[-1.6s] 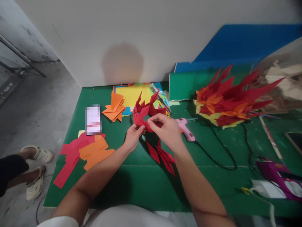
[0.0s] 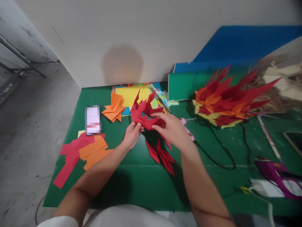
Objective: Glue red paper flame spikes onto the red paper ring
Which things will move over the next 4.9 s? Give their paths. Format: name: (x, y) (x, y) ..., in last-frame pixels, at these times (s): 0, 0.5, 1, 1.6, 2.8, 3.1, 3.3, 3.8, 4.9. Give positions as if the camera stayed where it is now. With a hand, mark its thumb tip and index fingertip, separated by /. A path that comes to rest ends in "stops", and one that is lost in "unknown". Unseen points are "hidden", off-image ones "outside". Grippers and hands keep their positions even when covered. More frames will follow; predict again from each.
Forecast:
pink hot glue gun: (184, 126) (184, 126) (184, 124) (184, 123) (176, 129) (175, 128) (175, 128) (175, 127) (178, 128)
folded red paper spike: (152, 153) (152, 153) (152, 153) (150, 140) (147, 130) (147, 130) (147, 131) (147, 131) (143, 128)
left hand: (143, 122)/(140, 123) (141, 124)/(137, 124) (149, 141)/(153, 142) (156, 143)/(155, 144) (147, 127)/(142, 128) (147, 127)/(141, 129) (146, 127)/(141, 128) (146, 126)/(140, 128) (142, 124)/(137, 125)
right hand: (155, 124)/(150, 116) (156, 115)/(153, 107) unknown

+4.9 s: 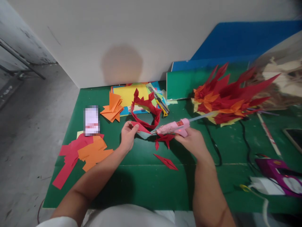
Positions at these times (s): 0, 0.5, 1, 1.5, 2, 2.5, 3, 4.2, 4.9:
red paper ring with spikes: (145, 112) (145, 112) (145, 112) (145, 112) (145, 112) (145, 112) (143, 112) (141, 116) (140, 116)
folded red paper spike: (140, 127) (139, 126) (139, 126) (143, 132) (144, 129) (143, 128) (145, 127) (146, 117) (145, 117)
left hand: (140, 124)/(135, 125) (137, 122)/(131, 124) (136, 122)/(133, 123) (144, 128)/(139, 127) (131, 120)/(135, 124) (132, 122)/(130, 122) (141, 123)/(138, 119) stops
right hand: (175, 133)/(177, 135) (178, 129)/(182, 125) (182, 124)/(186, 128) (150, 127)/(148, 126) (146, 123)/(146, 124) (144, 122)/(145, 123) (149, 119)/(150, 120) (151, 112)/(151, 111) (147, 115)/(147, 114)

